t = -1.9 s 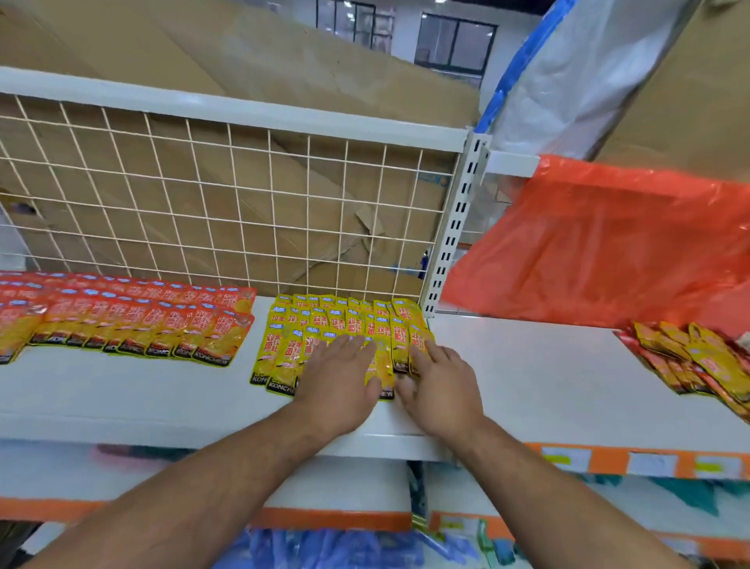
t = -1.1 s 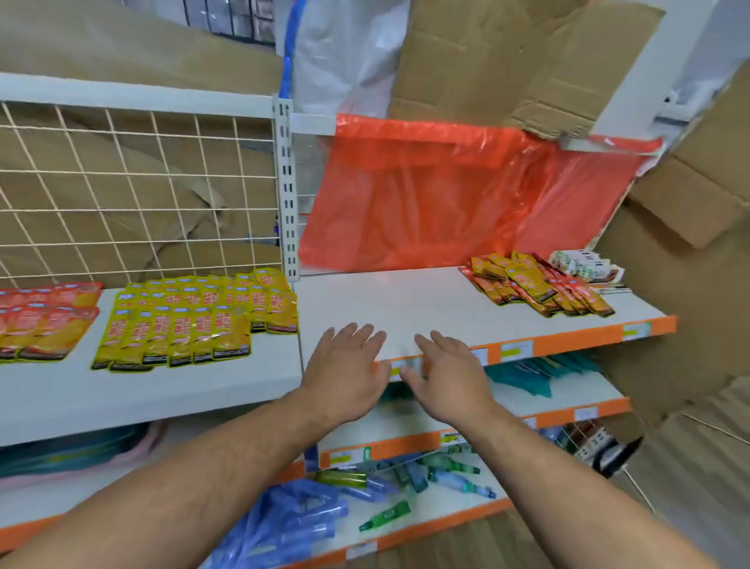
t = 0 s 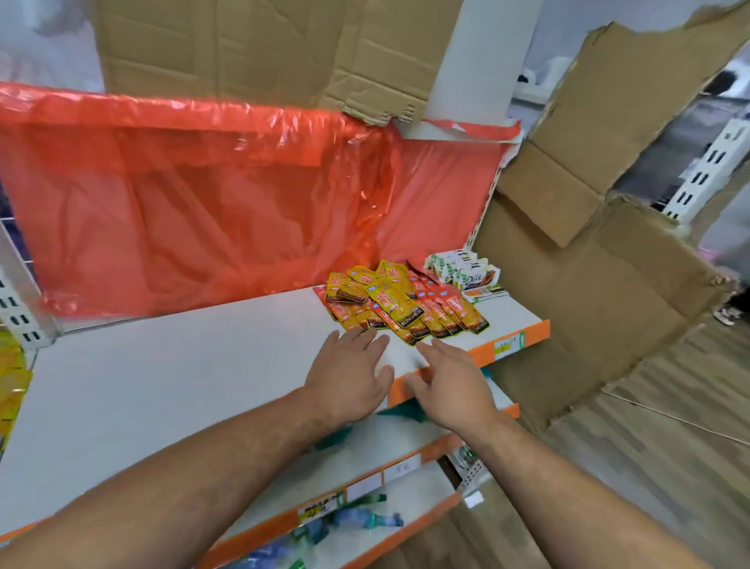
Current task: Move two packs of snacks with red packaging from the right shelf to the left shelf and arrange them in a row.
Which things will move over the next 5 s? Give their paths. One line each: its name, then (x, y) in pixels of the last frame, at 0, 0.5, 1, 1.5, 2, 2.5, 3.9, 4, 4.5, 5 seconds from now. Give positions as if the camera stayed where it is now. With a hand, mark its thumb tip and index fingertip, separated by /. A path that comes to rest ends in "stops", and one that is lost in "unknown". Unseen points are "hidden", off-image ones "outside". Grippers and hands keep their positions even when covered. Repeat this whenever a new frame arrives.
red Konchew snack pack: hidden hidden (426, 310) (426, 310) (432, 315) (409, 316) outside outside outside hidden
red Konchew snack pack: hidden (445, 314) (445, 314) (445, 313) (452, 310) (438, 311) outside outside outside hidden
left hand: (391, 363)/(386, 333) (433, 330)/(428, 309) (462, 330)/(449, 325) (462, 333)/(451, 324) (461, 332)/(447, 314) (440, 317)/(425, 313) outside outside outside unknown
right hand: (407, 371)/(421, 339) (436, 340)/(446, 317) (464, 315)/(468, 309) (460, 322)/(471, 310) (465, 309)/(463, 312) (452, 316)/(453, 314) outside outside outside unknown

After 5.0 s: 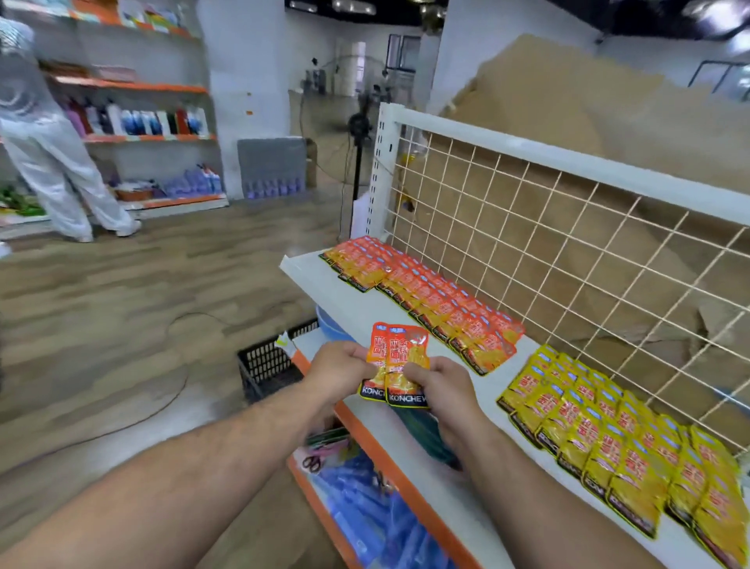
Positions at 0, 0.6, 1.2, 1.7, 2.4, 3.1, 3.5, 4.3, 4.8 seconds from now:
red Konchew snack pack: (377, 361) (362, 296) (375, 276) (370, 270) (361, 262) (363, 258) (361, 261) (359, 267) hidden
red Konchew snack pack: (408, 366) (382, 295) (392, 275) (379, 263) (374, 266) (375, 269) (374, 272) (373, 278) hidden
left hand: (374, 370)/(377, 365) (361, 299)/(358, 292) (371, 275)/(372, 270) (367, 270)/(365, 268) (371, 257)/(374, 250) (374, 268)/(383, 260) (397, 289)/(417, 278) (472, 423)/(505, 398) outside
right hand: (403, 367)/(410, 370) (380, 301)/(389, 304) (392, 285)/(397, 289) (390, 281)/(391, 281) (385, 285)/(383, 287) (391, 282)/(399, 293) (393, 296)/(420, 307) (473, 441)/(521, 462) outside

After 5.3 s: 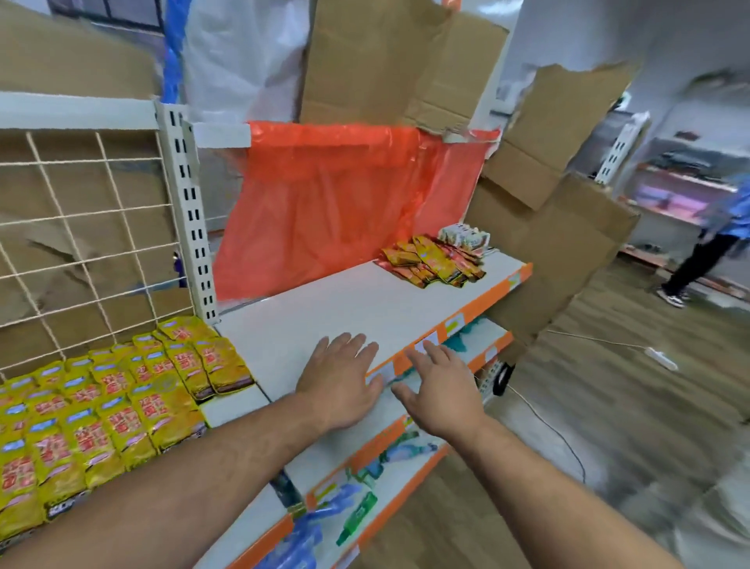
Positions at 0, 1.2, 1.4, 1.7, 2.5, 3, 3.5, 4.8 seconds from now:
red Konchew snack pack: hidden (460, 269) (460, 269) (460, 269) (457, 272) (459, 265) (449, 270) (225, 428)
red Konchew snack pack: hidden (471, 265) (471, 265) (471, 265) (470, 270) (474, 270) (469, 265) (264, 386)
left hand: (383, 373)/(376, 339) (496, 286)/(477, 275) (491, 276)/(471, 270) (474, 273)/(462, 277) (465, 278)/(459, 274) (467, 279)/(469, 275) (460, 271)/(460, 278) (239, 435)/(239, 447)
right hand: (394, 377)/(411, 339) (499, 293)/(496, 275) (490, 284)/(488, 268) (479, 272)/(478, 263) (476, 274)/(472, 268) (477, 276)/(476, 277) (472, 270)/(474, 269) (278, 393)/(283, 391)

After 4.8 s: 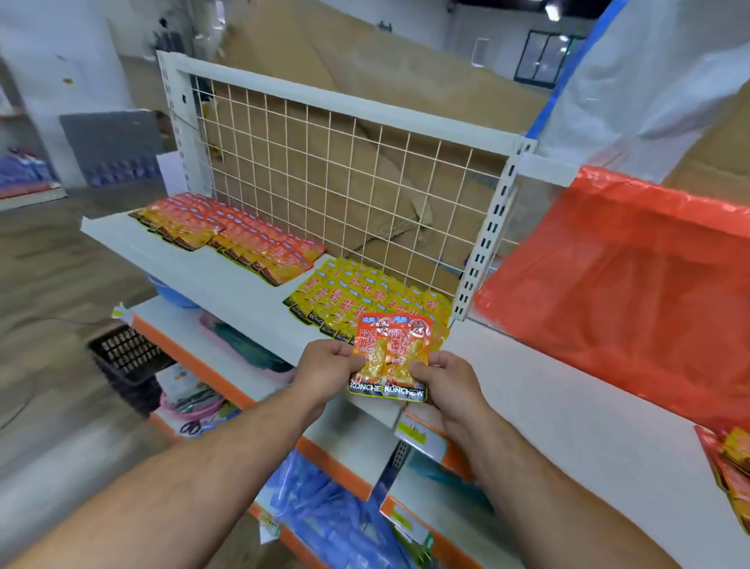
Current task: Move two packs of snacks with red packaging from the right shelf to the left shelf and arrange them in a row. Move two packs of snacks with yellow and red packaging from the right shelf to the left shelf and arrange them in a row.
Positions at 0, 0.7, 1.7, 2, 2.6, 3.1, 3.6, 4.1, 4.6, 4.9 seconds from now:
red Konchew snack pack: (369, 354) (295, 273) (210, 240) (205, 239) (206, 240) (202, 236) (202, 236) (202, 236) (202, 236) hidden
red Konchew snack pack: (405, 357) (324, 277) (240, 250) (238, 249) (238, 255) (235, 255) stops
left hand: (366, 362)/(358, 367) (290, 276)/(276, 275) (202, 233)/(196, 233) (196, 233)/(188, 234) (195, 225)/(188, 226) (191, 217)/(197, 210) (187, 214)/(198, 209) (210, 245)/(237, 233) (241, 304)/(282, 290) (278, 363)/(327, 346)
right hand: (407, 371)/(409, 371) (322, 274)/(330, 275) (229, 246)/(235, 243) (225, 243)/(233, 241) (221, 248)/(230, 246) (216, 246)/(214, 250) (214, 238)/(225, 243) (214, 257)/(246, 258) (252, 322)/(301, 321) (295, 392)/(351, 387)

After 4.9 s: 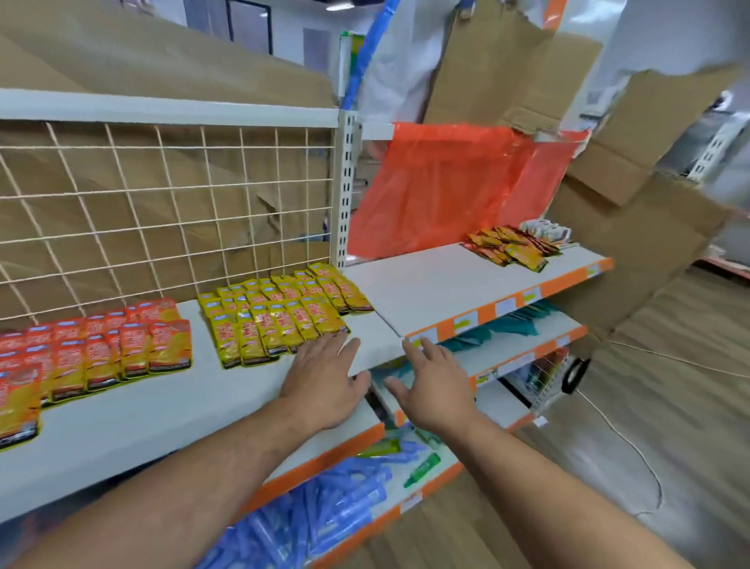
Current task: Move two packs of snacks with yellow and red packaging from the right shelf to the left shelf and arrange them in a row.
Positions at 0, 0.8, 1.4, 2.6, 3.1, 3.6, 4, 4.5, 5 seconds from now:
yellow Konchew snack pack: (526, 257) (526, 257) (526, 257) (530, 258) (529, 261) (524, 258) (494, 264) (425, 297) (372, 301)
red Konchew snack pack: hidden hidden hidden (540, 251) (541, 259) (543, 250) (510, 258) (439, 289) (388, 287)
left hand: (368, 369)/(358, 336) (511, 298)/(500, 285) (528, 270)/(519, 261) (531, 263)/(523, 268) (523, 269)/(522, 262) (519, 268)/(519, 261) (489, 276)/(489, 269) (421, 305)/(418, 299) (366, 312)/(363, 306)
right hand: (389, 374)/(408, 337) (519, 313)/(536, 293) (532, 281)/(544, 267) (535, 265)/(540, 262) (540, 265)/(538, 262) (542, 258)/(548, 254) (510, 268)/(507, 269) (439, 295)/(437, 295) (388, 293)/(390, 291)

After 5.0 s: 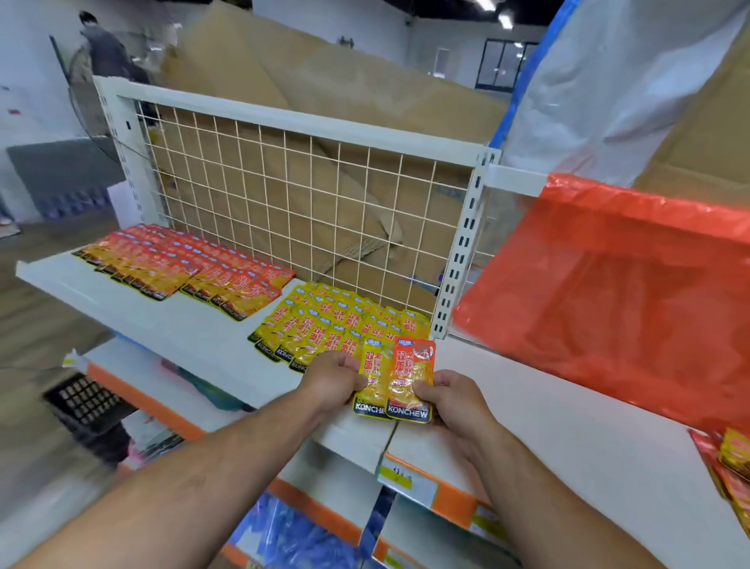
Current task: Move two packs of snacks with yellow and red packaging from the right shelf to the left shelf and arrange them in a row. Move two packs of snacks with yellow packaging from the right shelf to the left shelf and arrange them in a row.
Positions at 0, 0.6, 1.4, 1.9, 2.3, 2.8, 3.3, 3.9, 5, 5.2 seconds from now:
yellow Konchew snack pack: (374, 378) (359, 365) (349, 361) stops
red Konchew snack pack: (411, 379) (396, 359) (346, 350) (284, 343) (225, 313) (170, 285) (169, 278) (167, 276) hidden hidden
left hand: (363, 385)/(357, 374) (346, 365)/(344, 355) (317, 336)/(331, 317) (246, 326)/(267, 308) (193, 298)/(219, 291) (142, 273)/(167, 271) (131, 259)/(161, 253) (149, 276)/(173, 273) (322, 463)/(380, 427) (406, 516)/(446, 475)
right hand: (411, 387)/(416, 387) (398, 370)/(404, 370) (346, 358)/(357, 362) (282, 345)/(296, 355) (232, 321)/(237, 323) (179, 294)/(182, 291) (180, 282)/(188, 286) (178, 279)/(191, 282) (360, 505)/(418, 477) (434, 565)/(496, 534)

